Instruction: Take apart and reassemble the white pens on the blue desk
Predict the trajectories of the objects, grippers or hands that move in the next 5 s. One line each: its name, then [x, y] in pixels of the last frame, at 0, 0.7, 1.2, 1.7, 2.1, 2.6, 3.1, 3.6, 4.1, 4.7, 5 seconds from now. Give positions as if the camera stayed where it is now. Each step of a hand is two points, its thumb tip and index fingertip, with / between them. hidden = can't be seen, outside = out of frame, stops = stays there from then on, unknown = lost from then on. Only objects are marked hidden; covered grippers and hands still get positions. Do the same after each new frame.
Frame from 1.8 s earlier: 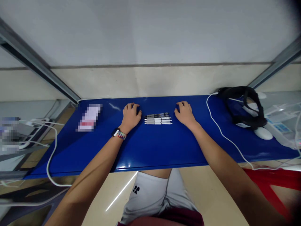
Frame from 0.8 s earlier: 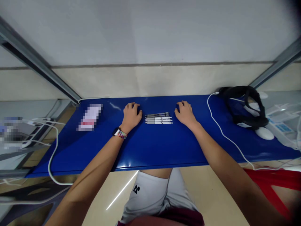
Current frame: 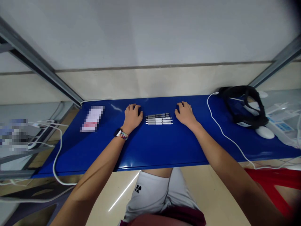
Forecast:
white pen with gray grip: [159, 123] [159, 123] [159, 123] [159, 123] [159, 123] [159, 123] [159, 123] [157, 132] [160, 106] stops
left hand: [141, 112]/[141, 107] [141, 112]/[140, 107] [146, 108]/[149, 107] [149, 108]/[153, 111] [149, 110]/[154, 114] [150, 113]/[154, 117] [145, 110]/[149, 114] [147, 109]/[151, 113] [157, 106]/[158, 105] [152, 108]/[153, 107] [151, 105]/[151, 111]
right hand: [176, 110]/[177, 104] [176, 110]/[177, 105] [173, 107]/[168, 106] [166, 111]/[162, 109] [166, 115]/[161, 113] [165, 118]/[161, 117] [160, 135]/[156, 135] [160, 132]/[157, 133] [162, 105]/[164, 107] [165, 105]/[165, 105] [164, 107]/[164, 105]

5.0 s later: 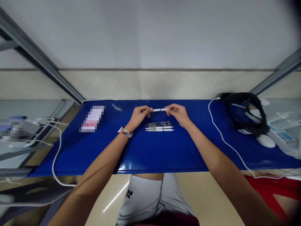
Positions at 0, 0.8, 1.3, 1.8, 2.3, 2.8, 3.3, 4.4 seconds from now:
white pen with gray grip: [159, 110] [161, 106] [161, 105] [162, 104] [161, 103] [162, 103] [161, 104] [160, 108]
left hand: [153, 108]/[153, 114] [150, 105]/[152, 111] [152, 108]/[151, 108] [149, 107]/[149, 105] [148, 107]/[149, 105] [147, 105]/[148, 107] [148, 104]/[148, 109] [151, 106]/[150, 115]
right hand: [166, 110]/[166, 108] [168, 107]/[168, 106] [169, 106]/[168, 105] [172, 104]/[172, 104] [175, 104]/[174, 103] [178, 103]/[177, 102] [179, 103]/[178, 103] [169, 108]/[169, 107]

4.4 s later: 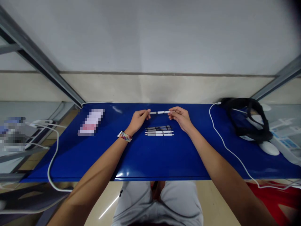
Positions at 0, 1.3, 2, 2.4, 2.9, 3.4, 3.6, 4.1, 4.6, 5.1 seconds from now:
left hand: [151, 110]/[150, 119] [152, 113]/[153, 112] [154, 115]/[153, 112] [154, 116]/[152, 114] [153, 114]/[154, 113] [153, 112]/[152, 109] stops
right hand: [170, 112]/[170, 111] [169, 112]/[169, 111] [170, 111]/[170, 111] [169, 111]/[170, 111] [170, 111]/[170, 111] [176, 107]/[170, 107] [175, 107]/[171, 106] [175, 107]/[174, 105] stops

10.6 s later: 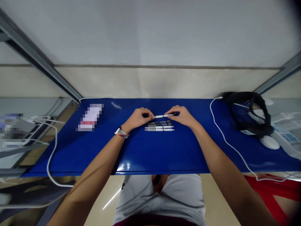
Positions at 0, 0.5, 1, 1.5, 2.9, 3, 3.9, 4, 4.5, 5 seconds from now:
white pen with gray grip: [159, 130] [159, 130] [159, 130] [159, 130] [159, 130] [158, 130] [157, 126] [159, 121] [163, 114] [160, 108]
left hand: [154, 117]/[154, 119] [154, 119]/[154, 122] [152, 109]/[155, 112] [148, 107]/[153, 110] [144, 104]/[148, 108] [143, 103]/[148, 108] [146, 104]/[150, 108] [149, 104]/[153, 110] [157, 111]/[159, 113] [156, 110]/[157, 109]
right hand: [166, 116]/[166, 115] [165, 119]/[166, 119] [170, 110]/[166, 110] [167, 113]/[163, 113] [159, 130]/[158, 132] [160, 130]/[158, 132] [160, 128]/[160, 129] [161, 124]/[162, 124] [164, 115]/[163, 116] [170, 108]/[170, 108]

